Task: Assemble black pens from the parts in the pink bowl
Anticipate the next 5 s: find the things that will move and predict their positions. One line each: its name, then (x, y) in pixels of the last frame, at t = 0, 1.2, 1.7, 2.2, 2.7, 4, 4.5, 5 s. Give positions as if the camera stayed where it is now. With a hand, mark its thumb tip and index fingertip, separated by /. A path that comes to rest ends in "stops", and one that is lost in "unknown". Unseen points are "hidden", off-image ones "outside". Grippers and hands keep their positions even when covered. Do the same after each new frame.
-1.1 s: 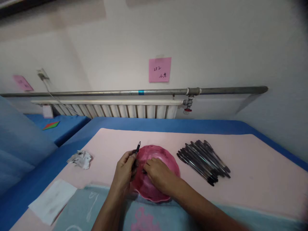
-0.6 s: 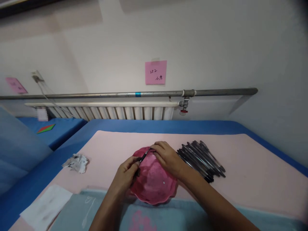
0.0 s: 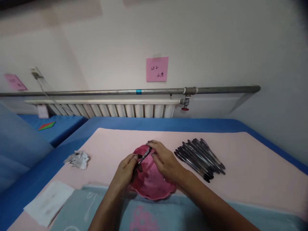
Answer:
left hand: (139, 155)/(141, 162) (149, 163)/(149, 156) unknown
right hand: (156, 153)/(147, 145) (214, 162)/(207, 161) outside outside outside outside outside outside

